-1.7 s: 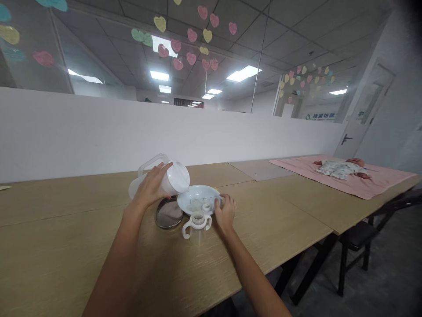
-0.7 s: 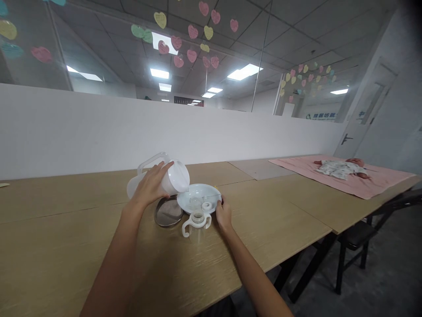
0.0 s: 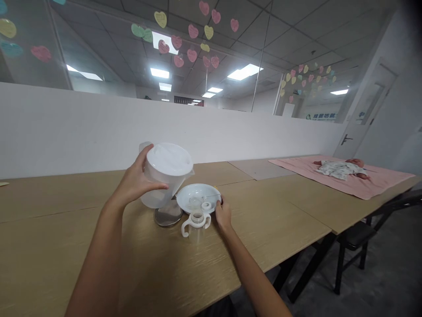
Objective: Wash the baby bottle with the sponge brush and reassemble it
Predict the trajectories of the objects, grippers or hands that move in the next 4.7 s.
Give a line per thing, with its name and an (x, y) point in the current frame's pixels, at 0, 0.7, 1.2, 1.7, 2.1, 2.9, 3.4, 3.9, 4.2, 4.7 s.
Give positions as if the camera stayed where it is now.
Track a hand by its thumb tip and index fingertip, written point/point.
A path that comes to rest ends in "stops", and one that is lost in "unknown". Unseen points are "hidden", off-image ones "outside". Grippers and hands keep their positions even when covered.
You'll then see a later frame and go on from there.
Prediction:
translucent plastic pitcher with white lid: (165, 175) (159, 186) (161, 185) (163, 186) (159, 186) (137, 186) (136, 188) stops
yellow sponge brush with green handle: hidden hidden hidden hidden hidden hidden hidden hidden (225, 190) (234, 188)
left hand: (168, 183)/(153, 146) (175, 204)/(180, 165) (172, 203)/(178, 163) (174, 204)/(181, 164) (164, 197)/(162, 154) (146, 175)/(114, 158) (147, 179)/(113, 165) (154, 169)/(109, 143) (193, 196)/(193, 197) (193, 210)/(193, 212)
right hand: (218, 200)/(219, 194) (219, 201)/(219, 194) (219, 201)/(219, 195) (219, 201)/(219, 195) (218, 201)/(219, 195) (219, 201)/(219, 196) (219, 200)/(219, 195) (218, 210)/(218, 208) (225, 203)/(222, 204) (231, 203)/(228, 201)

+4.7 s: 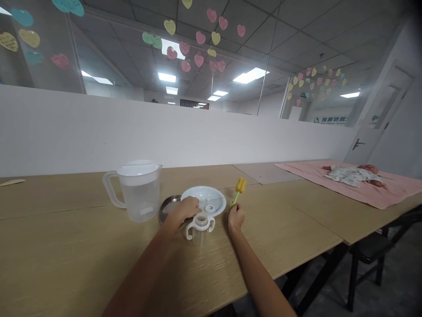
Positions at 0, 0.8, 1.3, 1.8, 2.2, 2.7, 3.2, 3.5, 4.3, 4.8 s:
yellow sponge brush with green handle: (239, 191) (238, 191) (237, 192) (239, 192) (224, 183) (217, 187) (207, 194) (208, 194) (211, 190) (212, 188)
clear bottle nipple with weighted straw: hidden hidden hidden hidden (197, 183) (197, 179) (193, 174) (191, 172) (167, 207) (167, 212)
right hand: (236, 206)/(232, 204) (236, 205)/(232, 204) (236, 206)/(232, 204) (238, 205)/(233, 204) (232, 203)/(229, 198) (228, 206)/(224, 202) (225, 208)/(220, 206) (226, 207)/(222, 205) stops

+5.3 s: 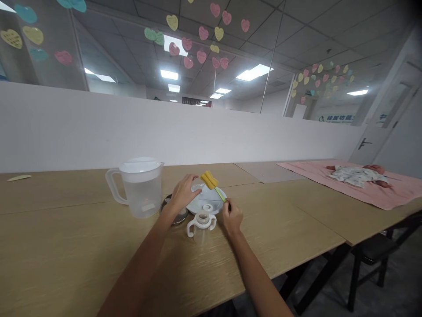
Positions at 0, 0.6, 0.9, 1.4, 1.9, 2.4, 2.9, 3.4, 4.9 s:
yellow sponge brush with green handle: (214, 186) (212, 196) (213, 189) (219, 185) (216, 186) (216, 187) (215, 186) (212, 190) (219, 188)
clear dome bottle cap: (196, 185) (202, 188) (180, 177) (178, 202) (178, 201) (178, 196) stops
left hand: (201, 189)/(199, 177) (204, 180)/(206, 179) (184, 182)/(185, 168) (180, 207)/(179, 202) (177, 207)/(178, 206) (194, 201)/(198, 200) (196, 203)/(196, 204) (194, 186)/(192, 180) (211, 206)/(207, 213)
right hand: (228, 203)/(224, 201) (228, 206)/(223, 205) (229, 203)/(225, 202) (232, 202)/(227, 200) (231, 202)/(226, 201) (231, 202)/(226, 201) (231, 202)/(226, 201) (230, 202)/(225, 202) (236, 202)/(232, 198)

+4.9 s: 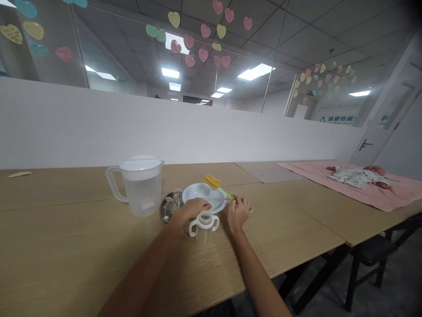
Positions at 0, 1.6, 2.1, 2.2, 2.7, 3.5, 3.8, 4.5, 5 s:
white bottle collar ring: (207, 207) (174, 208) stops
left hand: (211, 204)/(206, 212) (175, 211)/(178, 202) (176, 200)/(176, 203) (175, 204)/(175, 207) (175, 206)/(177, 204) (176, 207)/(177, 204) (176, 207)/(179, 204) (176, 205)/(179, 205) (175, 207)/(177, 208)

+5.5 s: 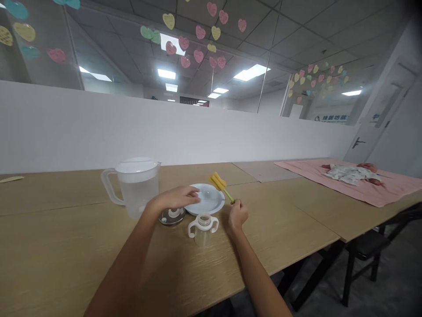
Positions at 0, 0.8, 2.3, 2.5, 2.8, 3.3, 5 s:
yellow sponge brush with green handle: (222, 188) (222, 186) (212, 194) (229, 184) (232, 183) hidden hidden
clear baby bottle with white handles: (203, 230) (216, 224) (192, 188) (177, 185) (189, 182) (222, 221) (208, 228)
left hand: (199, 203)/(199, 195) (217, 229)/(220, 205) (198, 190)/(204, 187) (186, 185)/(193, 182) (197, 186)/(201, 172) (234, 227)/(230, 199) unknown
right hand: (238, 202)/(231, 204) (237, 202)/(231, 204) (229, 200)/(227, 204) (244, 198)/(238, 203) (240, 203)/(238, 199) (227, 210)/(229, 210) (220, 202)/(219, 201)

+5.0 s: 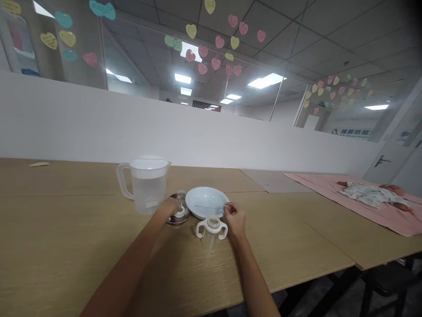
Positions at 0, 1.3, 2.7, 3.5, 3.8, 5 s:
thin wire straw brush: (212, 207) hidden (225, 204) (224, 201) stops
right hand: (225, 207)/(225, 206) (245, 203)/(245, 203) (234, 203)/(237, 203) (232, 204)/(230, 203) (229, 204)/(227, 204) (229, 200)/(224, 201)

